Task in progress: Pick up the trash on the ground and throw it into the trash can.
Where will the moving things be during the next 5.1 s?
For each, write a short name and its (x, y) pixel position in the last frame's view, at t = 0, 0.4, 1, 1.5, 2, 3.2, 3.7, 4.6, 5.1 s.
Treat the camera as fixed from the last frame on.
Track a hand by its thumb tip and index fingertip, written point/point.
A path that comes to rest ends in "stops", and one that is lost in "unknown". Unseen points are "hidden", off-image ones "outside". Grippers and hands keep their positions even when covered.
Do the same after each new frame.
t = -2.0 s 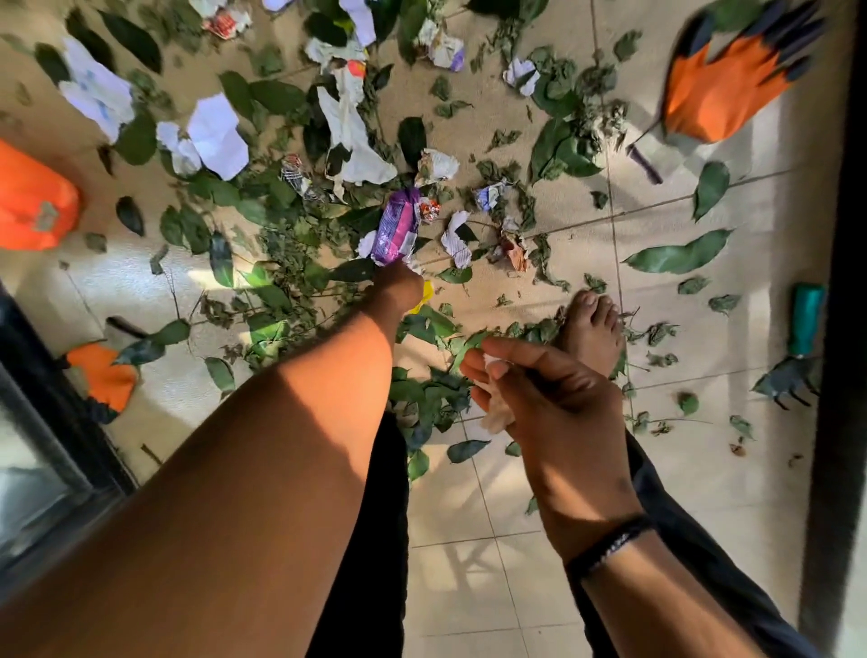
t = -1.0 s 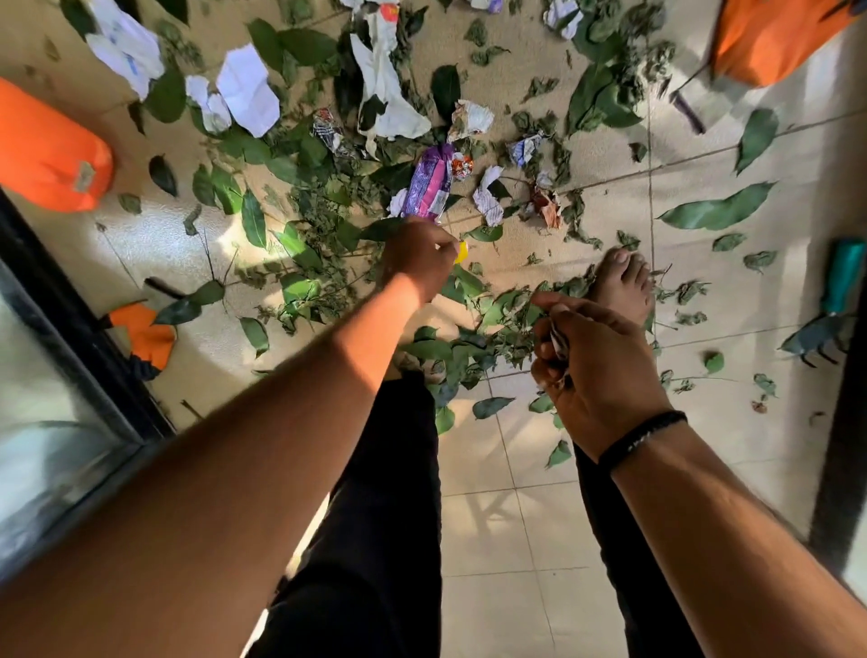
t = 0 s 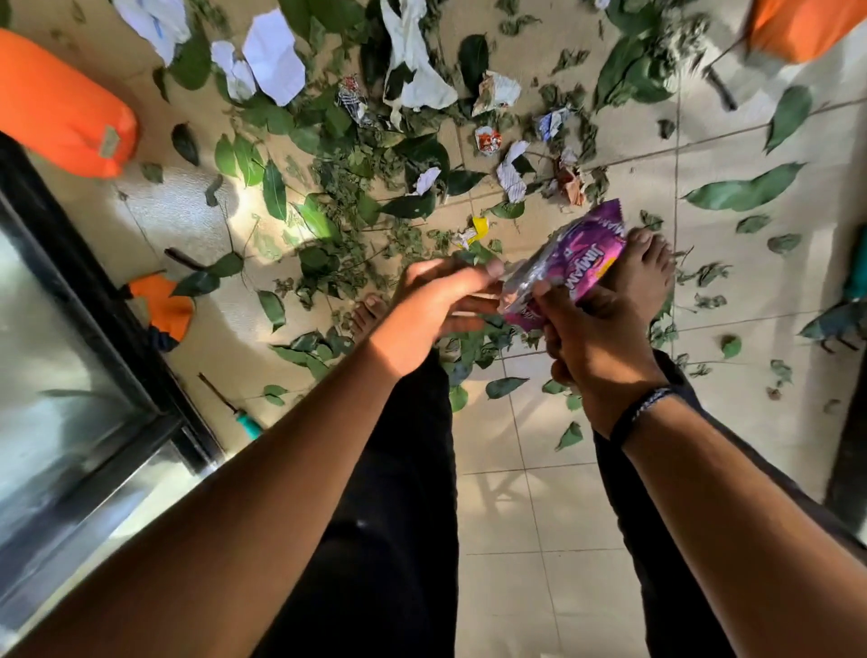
purple biscuit wrapper: (566, 265) (562, 244) (581, 256) (586, 254) (624, 230) hidden hidden hidden hidden
left hand: (484, 272)/(477, 275) (447, 227)/(442, 203) (421, 199)/(411, 188) (463, 251)/(458, 259) (473, 232)/(460, 234) unknown
right hand: (543, 275)/(550, 310) (532, 266)/(533, 297) (558, 273)/(557, 310) (570, 280)/(571, 313) (603, 259)/(610, 292) unknown

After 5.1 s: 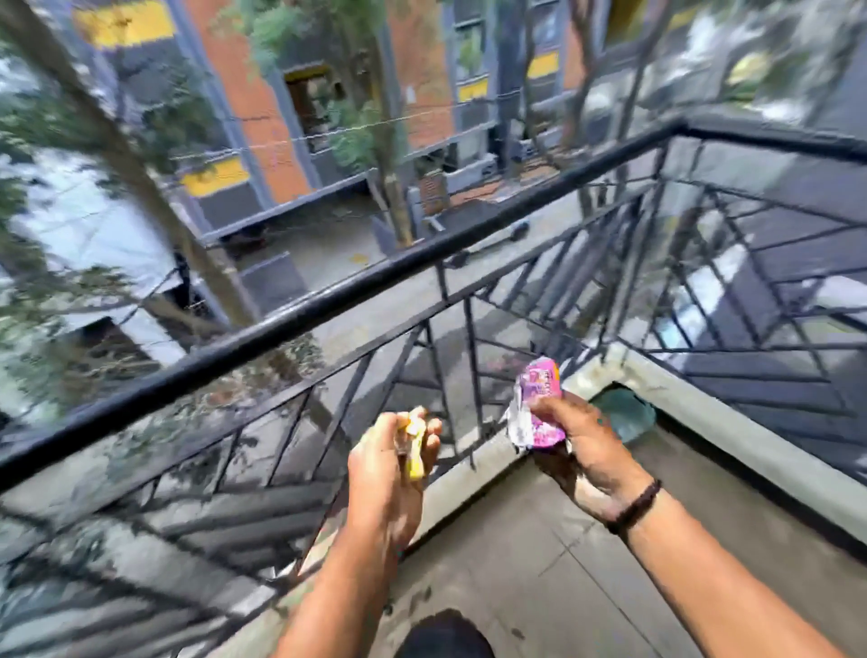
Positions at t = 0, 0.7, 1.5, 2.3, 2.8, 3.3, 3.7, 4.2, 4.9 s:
purple biscuit wrapper: (536, 404) (786, 315) outside outside outside outside outside stops
yellow wrapper: (412, 445) (646, 367) outside outside outside outside outside outside hidden
small white paper scrap: hidden (630, 322) outside hidden hidden hidden hidden hidden hidden
left hand: (413, 420)/(425, 413) (696, 331)/(680, 325) outside outside outside outside outside outside outside
right hand: (523, 400)/(525, 400) (799, 349)/(786, 354) outside outside outside outside outside outside outside

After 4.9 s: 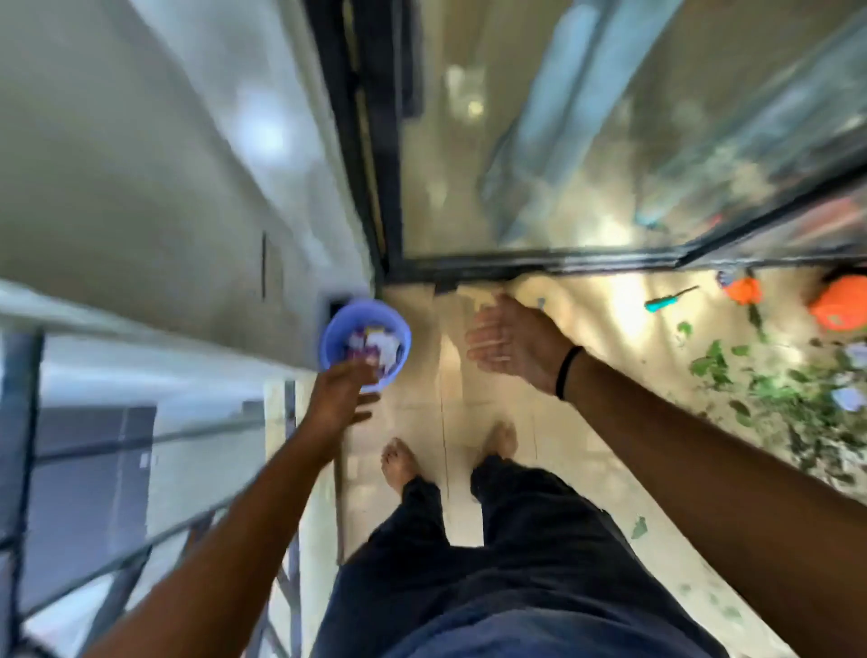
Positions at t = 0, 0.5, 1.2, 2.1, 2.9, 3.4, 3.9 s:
left hand: (382, 365)/(384, 367) outside outside outside (778, 479)/(774, 467) (806, 464)/(808, 459) (797, 454)/(795, 451)
right hand: (502, 288)/(482, 319) outside outside outside outside outside outside

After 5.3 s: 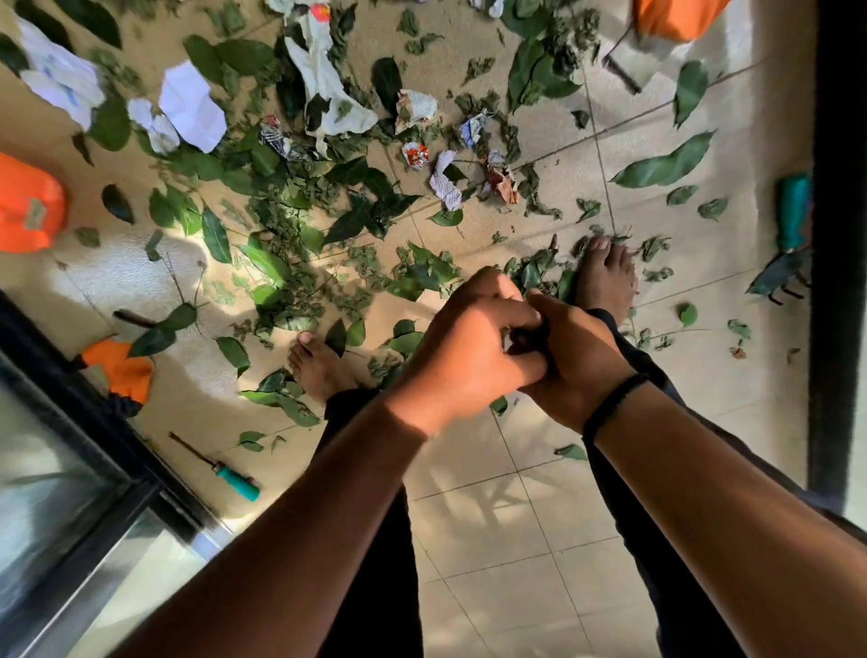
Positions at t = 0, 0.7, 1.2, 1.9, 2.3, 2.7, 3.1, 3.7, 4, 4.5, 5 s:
white lined paper strip: (444, 180) (455, 191) (518, 269) (565, 233) (532, 239) (549, 218) (541, 207) (536, 189) (525, 229) hidden hidden
small red and white crumpled wrapper: (416, 155) (416, 155) (416, 155) (416, 155) (416, 155) (418, 169) (421, 181) hidden hidden hidden hidden
cream crumpled paper: (416, 109) (416, 109) (416, 109) (416, 109) (416, 109) (416, 109) (416, 109) (410, 93) (406, 83) hidden hidden
left hand: (538, 360)/(538, 343) (453, 179)/(429, 188) (533, 296)/(540, 294) (403, 158)/(369, 159) (399, 217)/(392, 211) (399, 193)/(394, 183) (415, 193)/(409, 191) (402, 110)/(403, 89) (402, 88)/(387, 81) unknown
right hand: (525, 296)/(496, 302) (527, 256)/(526, 291) (525, 250)/(506, 270) (564, 206)/(575, 235) (536, 217)/(543, 248) (555, 189)/(565, 223) (542, 176)/(558, 213) (536, 158)/(560, 191) (527, 201)/(543, 232) unknown

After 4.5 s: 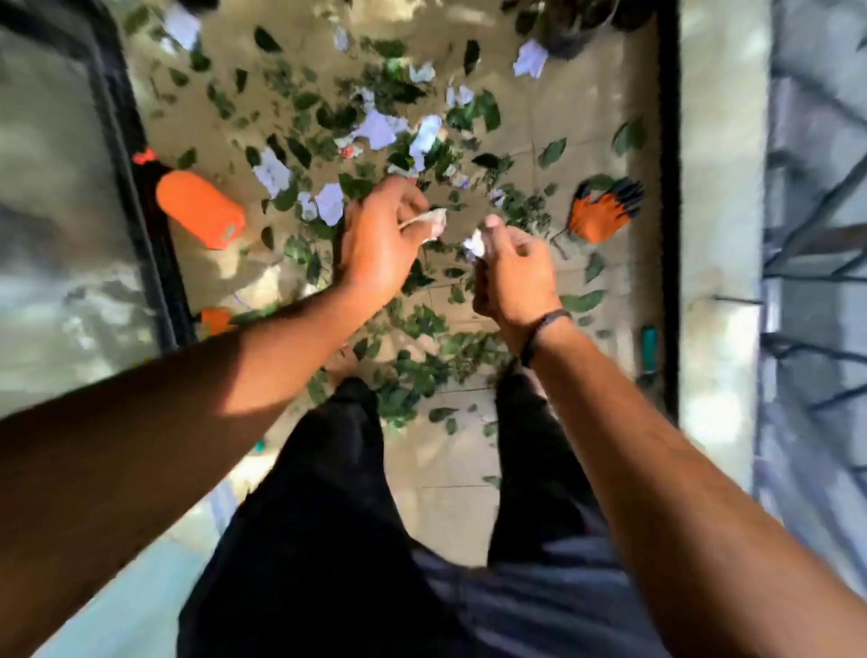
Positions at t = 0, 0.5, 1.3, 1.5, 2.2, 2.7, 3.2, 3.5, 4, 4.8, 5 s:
white lined paper strip: (474, 244) hidden hidden outside outside outside outside outside outside hidden hidden
cream crumpled paper: (427, 221) hidden hidden outside outside outside outside outside outside outside hidden

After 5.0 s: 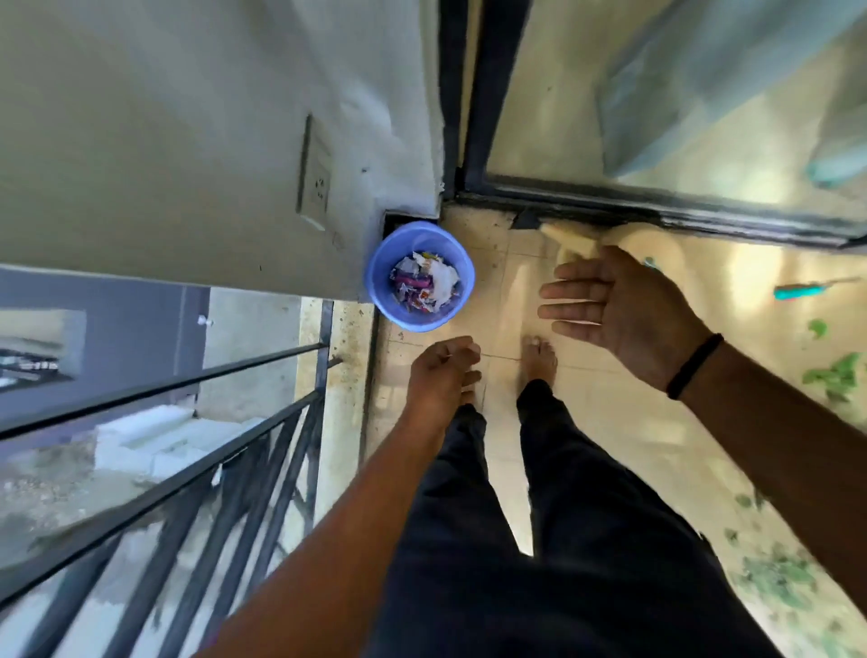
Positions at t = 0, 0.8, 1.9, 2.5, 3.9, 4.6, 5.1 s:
left hand: (482, 358)/(487, 352) outside outside outside outside outside outside
right hand: (617, 247)/(570, 282) outside outside outside outside outside outside

